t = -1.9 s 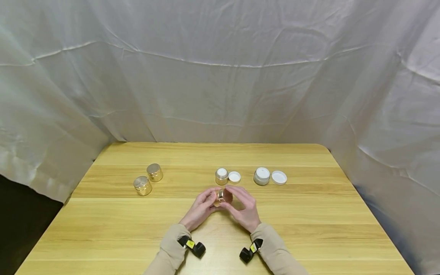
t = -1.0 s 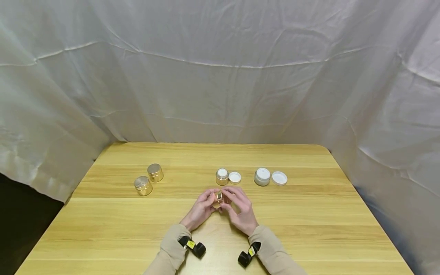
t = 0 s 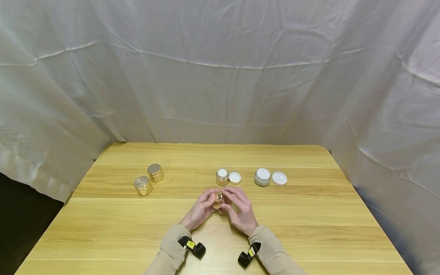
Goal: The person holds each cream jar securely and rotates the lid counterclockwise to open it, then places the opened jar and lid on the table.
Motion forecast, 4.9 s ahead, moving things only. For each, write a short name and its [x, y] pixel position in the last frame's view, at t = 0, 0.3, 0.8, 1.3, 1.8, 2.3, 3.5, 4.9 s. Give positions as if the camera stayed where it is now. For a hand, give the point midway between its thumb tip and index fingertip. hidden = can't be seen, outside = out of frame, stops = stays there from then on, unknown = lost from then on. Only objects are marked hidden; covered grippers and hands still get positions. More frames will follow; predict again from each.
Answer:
right hand: [222, 197] [222, 197] [222, 191] [221, 189] [224, 188] [222, 193] [221, 189] [222, 192]

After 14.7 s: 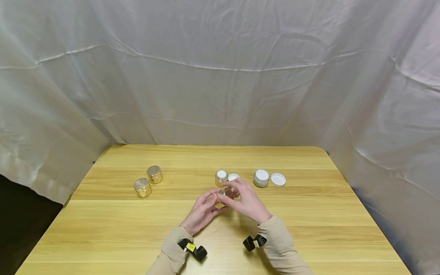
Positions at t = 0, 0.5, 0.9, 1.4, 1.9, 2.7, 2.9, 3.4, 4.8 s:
small gold cream jar: [218, 199] [218, 199] [218, 199] [218, 199] [218, 199] [213, 201] [213, 200] [206, 191] [200, 188]
gold lid with white lining: [222, 194] [223, 195] [222, 195] [222, 196] [222, 197] [217, 200] [218, 198] [224, 185] [218, 192]
left hand: [221, 193] [221, 194] [221, 193] [221, 193] [221, 194] [217, 192] [215, 190] [209, 187] [204, 187]
right hand: [221, 191] [222, 190] [222, 195] [222, 196] [224, 200] [222, 204] [220, 199] [223, 184] [219, 193]

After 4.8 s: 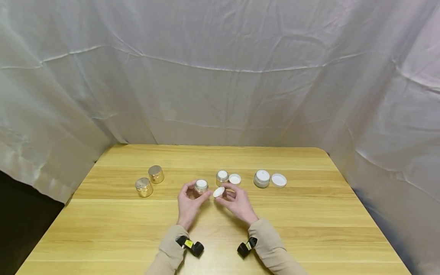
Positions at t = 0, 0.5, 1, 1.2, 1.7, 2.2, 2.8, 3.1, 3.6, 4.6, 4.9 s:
small gold cream jar: [201, 188] [190, 185] [190, 185] [190, 185] [189, 185] [189, 184] [189, 185] [186, 184] [187, 183] [188, 179] [188, 179]
gold lid with white lining: [219, 192] [215, 195] [212, 192] [210, 192] [208, 189] [203, 182] stops
left hand: [205, 187] [195, 183] [193, 182] [193, 182] [193, 182] [192, 182] [191, 182] [190, 182] [191, 181] [178, 178] [169, 179]
right hand: [220, 193] [215, 194] [212, 192] [213, 192] [211, 201] [206, 200] [203, 198] [206, 203] [208, 210] stops

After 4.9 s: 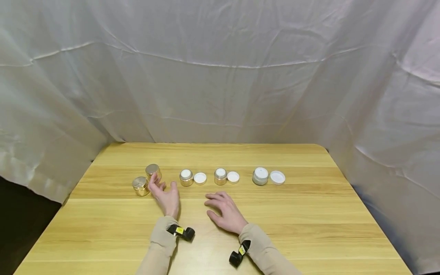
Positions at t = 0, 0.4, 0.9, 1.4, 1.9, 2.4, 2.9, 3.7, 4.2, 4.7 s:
gold cream jar with lid: [153, 172] [153, 172] [153, 172] [153, 172] [154, 172] [161, 178] [171, 189] [205, 192] [209, 192] [210, 190]
left hand: [166, 178] [164, 177] [159, 175] [154, 168] [155, 168] [161, 174] [174, 188] [212, 193] [215, 192] [211, 189]
right hand: [207, 208] [207, 208] [207, 208] [207, 208] [207, 208] [209, 205] [219, 193] [236, 186] [241, 184] [242, 184]

